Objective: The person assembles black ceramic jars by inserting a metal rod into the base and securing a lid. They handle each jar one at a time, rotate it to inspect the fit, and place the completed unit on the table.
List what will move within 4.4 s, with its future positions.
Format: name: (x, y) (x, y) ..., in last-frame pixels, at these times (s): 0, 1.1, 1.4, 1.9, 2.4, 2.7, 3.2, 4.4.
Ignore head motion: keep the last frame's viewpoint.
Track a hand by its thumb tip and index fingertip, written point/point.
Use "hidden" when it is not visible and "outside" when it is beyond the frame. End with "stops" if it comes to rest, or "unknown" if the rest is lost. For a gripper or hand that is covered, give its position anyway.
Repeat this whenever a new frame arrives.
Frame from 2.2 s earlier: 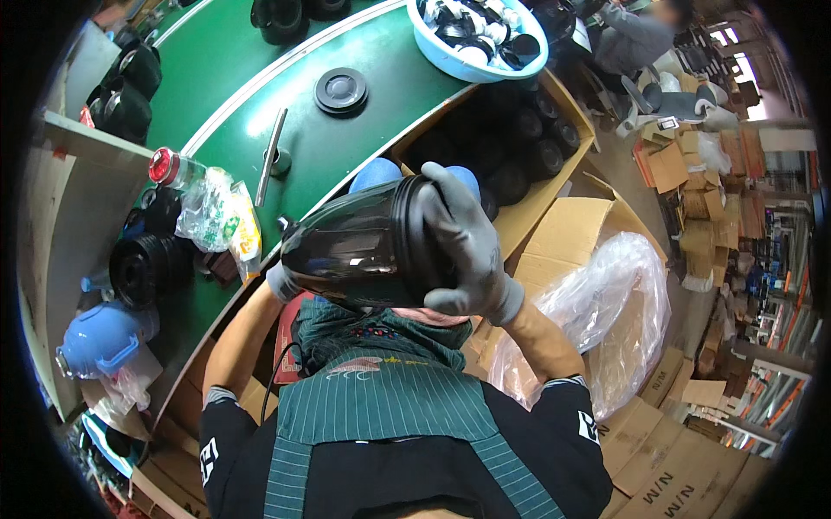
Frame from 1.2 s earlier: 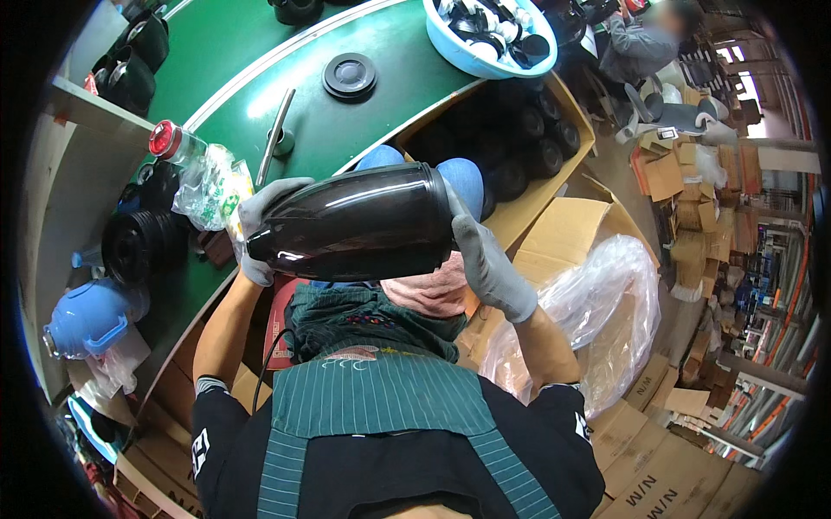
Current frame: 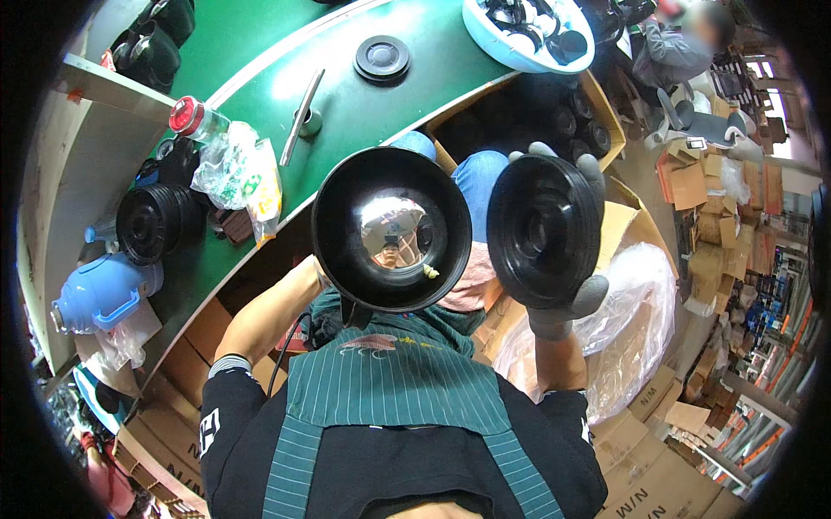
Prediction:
glossy black thermos jug: (391, 231) (378, 246) (401, 239) (414, 208) (492, 216) (470, 243) (429, 194) (425, 243)
round black threaded base lid: (543, 232) (431, 231) (449, 213) (500, 186) (508, 197) (513, 205) (522, 218) (487, 247)
right hand: (618, 294)/(570, 155) (440, 299)/(395, 190) (438, 261)/(429, 158) (484, 209)/(502, 133) (579, 197)/(529, 180) (561, 188)/(510, 185) (541, 257)/(549, 164) (456, 314)/(476, 203)

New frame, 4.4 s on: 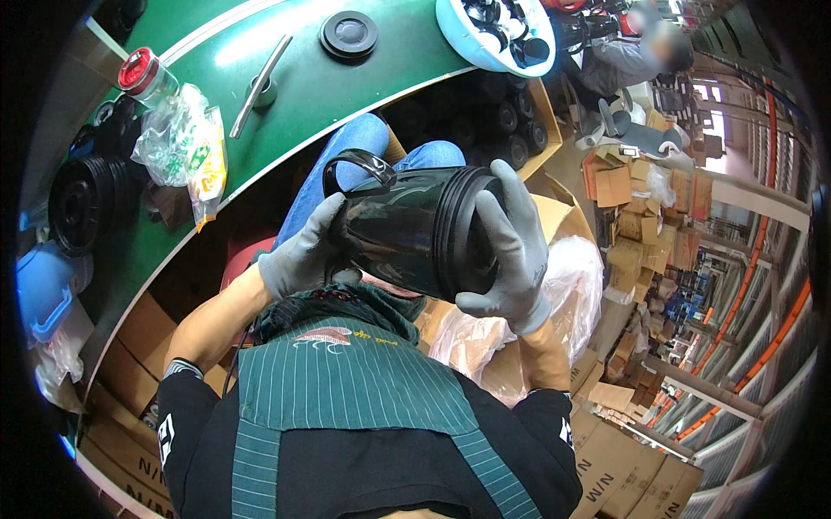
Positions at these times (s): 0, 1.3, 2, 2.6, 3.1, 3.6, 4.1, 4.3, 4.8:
glossy black thermos jug: (396, 230) (422, 212) (416, 232) (433, 206) (439, 209) (415, 226) (398, 213) (405, 213) (397, 219)
round black threaded base lid: (467, 236) (504, 226) (493, 224) (527, 221) (532, 229) (501, 244) (479, 220) (486, 218) (479, 230)
left hand: (338, 195)/(386, 218) (338, 198)/(380, 186) (357, 244)/(358, 181) (309, 236)/(316, 178) (339, 206)/(341, 145) (321, 166)/(351, 168) (312, 173)/(335, 176) (316, 167)/(340, 170) (317, 161)/(347, 167)
right hand: (430, 301)/(464, 194) (474, 284)/(523, 181) (505, 189)/(455, 186) (501, 263)/(527, 166) (497, 291)/(528, 169) (455, 321)/(509, 205) (464, 260)/(497, 162) (483, 258)/(504, 168) (458, 290)/(503, 183)

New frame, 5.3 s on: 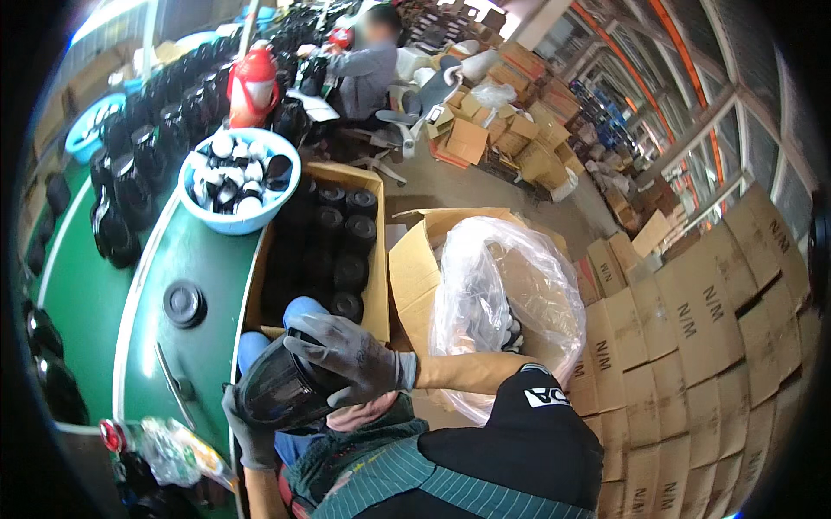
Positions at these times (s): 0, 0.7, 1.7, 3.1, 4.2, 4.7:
glossy black thermos jug: (286, 383) (294, 343) (344, 350) (347, 430) stops
round black threaded base lid: (319, 361) (358, 332) hidden (326, 407) stops
metal T-handle socket wrench: (175, 385) (175, 385) (175, 385) (296, 371) (295, 393) (316, 403)
left hand: (228, 391)/(244, 377) (250, 347)/(253, 335) (366, 430)/(339, 412) (327, 399)/(282, 360) (345, 309)/(364, 338) (246, 350)/(242, 349)
right hand: (327, 407)/(291, 338) (373, 308)/(350, 290) (360, 312)/(335, 299) (282, 317)/(256, 330) (335, 480)/(334, 469) (299, 295)/(255, 325)

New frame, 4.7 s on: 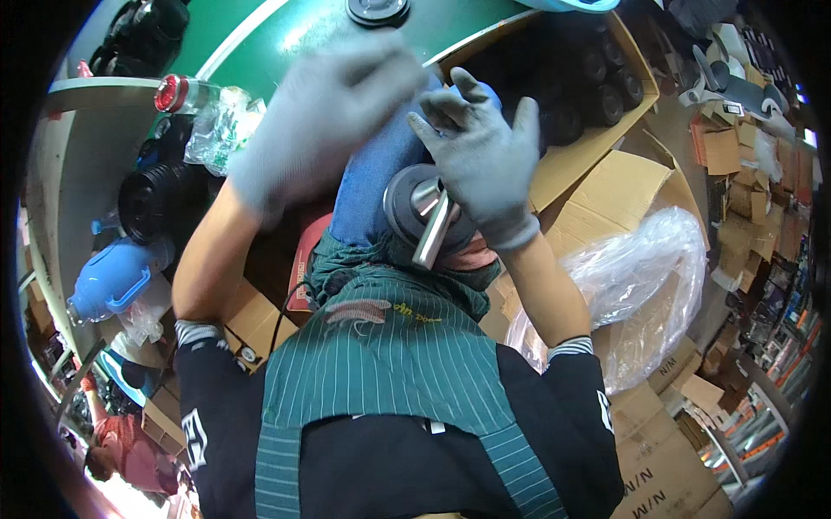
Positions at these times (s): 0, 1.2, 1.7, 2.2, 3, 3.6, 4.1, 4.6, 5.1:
glossy black thermos jug: (418, 244) (418, 244) (397, 198) (442, 170) outside outside stops
round black threaded base lid: (422, 210) (422, 210) (410, 178) (494, 149) hidden hidden hidden hidden hidden
metal T-handle socket wrench: (439, 215) (392, 177) (343, 106) (299, 94) (303, 89) stops
glossy black thermos jug: (164, 18) (164, 18) (164, 18) (164, 18) (164, 18) (164, 18) hidden outside (433, 125)
left hand: (426, 94)/(417, 87) (384, 178)/(379, 159) (332, 113)/(321, 137) (318, 121)/(294, 107) outside outside outside (265, 24)/outside (342, 150)/(339, 93)
right hand: (532, 97)/(458, 77) (401, 155)/(414, 155) (402, 228)/(436, 162) (476, 186)/(506, 144) (527, 120)/(475, 112) (533, 126)/(481, 114) (520, 117)/(463, 110) (318, 34)/outside (492, 205)/(524, 175)

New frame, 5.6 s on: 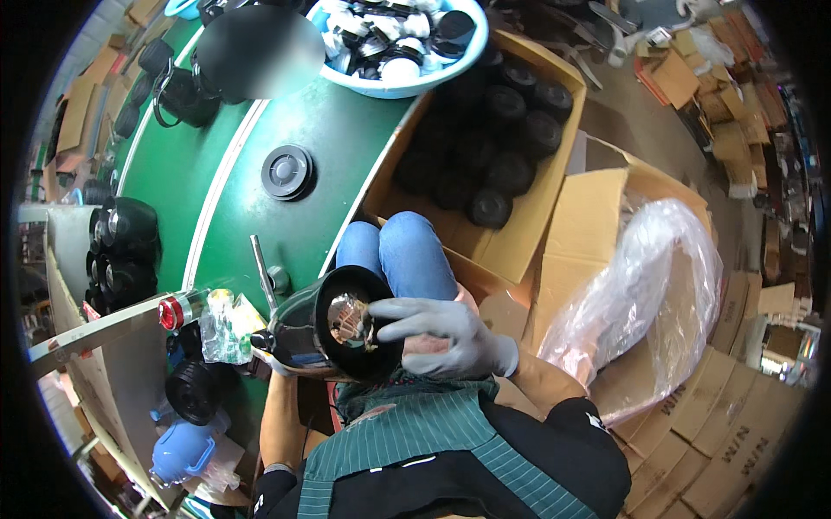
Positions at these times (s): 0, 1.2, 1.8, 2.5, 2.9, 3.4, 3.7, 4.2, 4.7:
glossy black thermos jug: (327, 327) (325, 292) (339, 332) (360, 337) (354, 337) (367, 338) (363, 337) (365, 341) (406, 344)
round black threaded base lid: hidden (439, 158) (374, 316) (420, 312) (409, 315) (433, 310) (424, 314) (420, 337) (392, 312)
left hand: (290, 317)/(309, 294) (345, 299)/(338, 273) (343, 340)/(352, 304) (303, 355)/(293, 331) (307, 356)/(284, 328) (314, 358)/(295, 330) (320, 359)/(298, 334) (323, 350)/(311, 322) (290, 284)/(267, 265)
right hand: (406, 362)/(386, 336) (423, 184)/(441, 153) (400, 382)/(352, 298) (406, 283)/(385, 270) (408, 298)/(391, 255) (415, 276)/(395, 273) (416, 309)/(399, 276) (428, 336)/(407, 264) (409, 334)/(388, 271)

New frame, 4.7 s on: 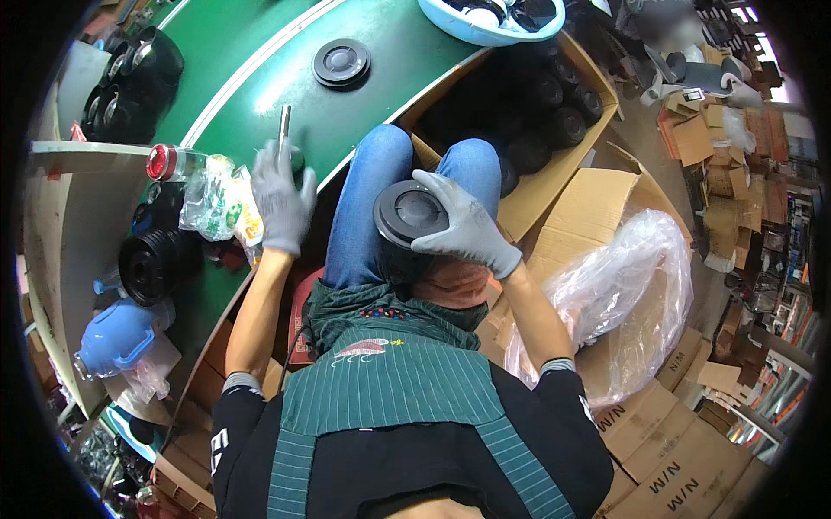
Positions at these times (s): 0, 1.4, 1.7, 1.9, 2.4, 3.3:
metal T-handle socket wrench: (283, 149) hidden (392, 183) (381, 222) (391, 249) (423, 247)
glossy black thermos jug: (405, 259) (392, 286) stops
round black threaded base lid: (410, 214) (397, 252) stops
left hand: (303, 168)/(289, 139) (472, 261)/(457, 171) (456, 253)/(439, 174) (410, 253)/(394, 182) (343, 210)/(346, 170) (508, 199)/(501, 217)
right hand: (418, 243)/(420, 172) (370, 148)/(346, 133) (362, 170)/(345, 148) (387, 155)/(362, 149) (457, 192)/(440, 201) (374, 344)/(368, 328)

